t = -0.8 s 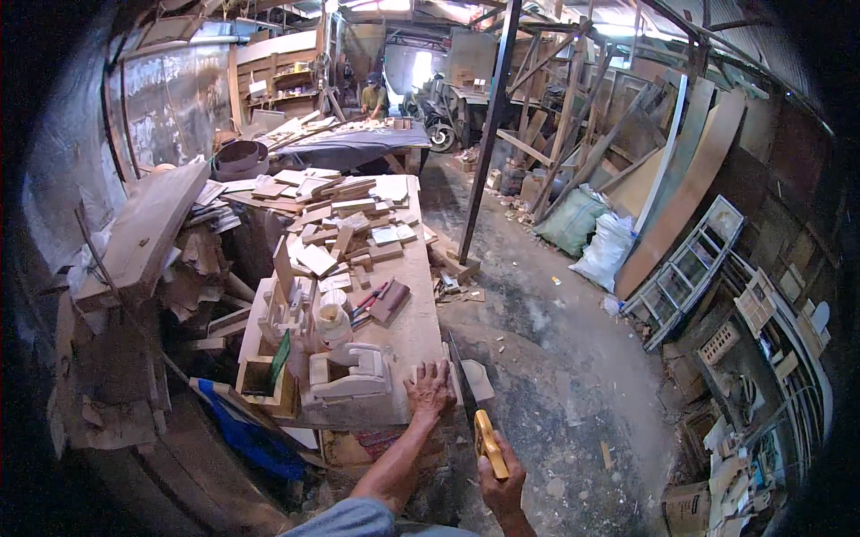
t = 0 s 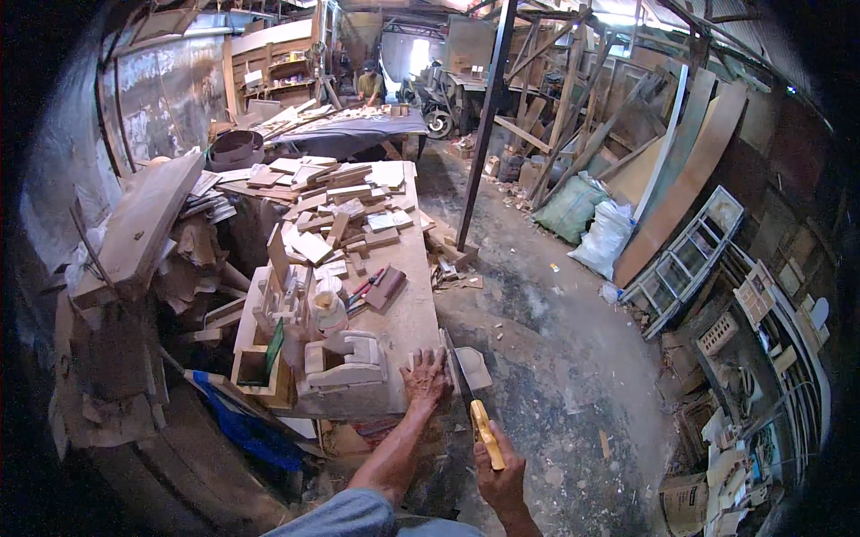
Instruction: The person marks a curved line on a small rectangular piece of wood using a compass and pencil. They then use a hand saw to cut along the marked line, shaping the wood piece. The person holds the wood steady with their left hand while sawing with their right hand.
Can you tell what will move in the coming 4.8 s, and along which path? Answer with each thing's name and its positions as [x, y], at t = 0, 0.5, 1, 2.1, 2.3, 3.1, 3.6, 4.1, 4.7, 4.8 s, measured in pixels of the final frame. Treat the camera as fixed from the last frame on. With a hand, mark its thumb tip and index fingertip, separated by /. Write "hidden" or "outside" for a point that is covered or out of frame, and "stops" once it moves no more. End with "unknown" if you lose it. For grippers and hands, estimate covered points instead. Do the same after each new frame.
hand saw with yellow handle: [473, 404] [472, 400] [476, 405] [482, 462] [494, 493] [465, 362] [459, 370] [484, 496] [518, 430] [507, 412]
right hand: [477, 447]/[493, 422] [469, 442]/[487, 416] [475, 447]/[492, 426] [486, 511]/[501, 489] [504, 532]/[518, 512] [471, 398]/[479, 381] [464, 403]/[468, 388] outside/[504, 519] [525, 489]/[541, 462] [514, 468]/[533, 442]

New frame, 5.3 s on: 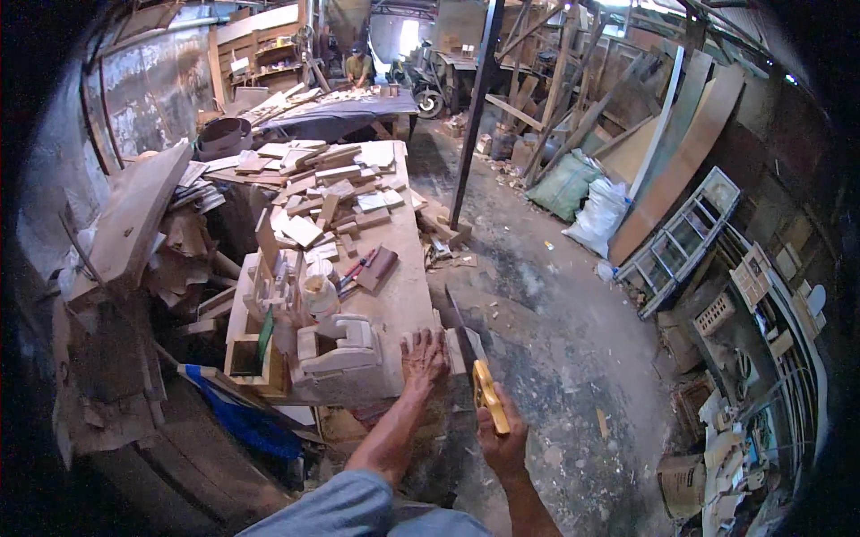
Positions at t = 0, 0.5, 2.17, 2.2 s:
hand saw with yellow handle: [477, 365] [468, 379] [455, 338] [456, 327]
right hand: [481, 409]/[495, 388] [469, 422]/[488, 398] [464, 356]/[471, 345] [458, 339]/[465, 330]

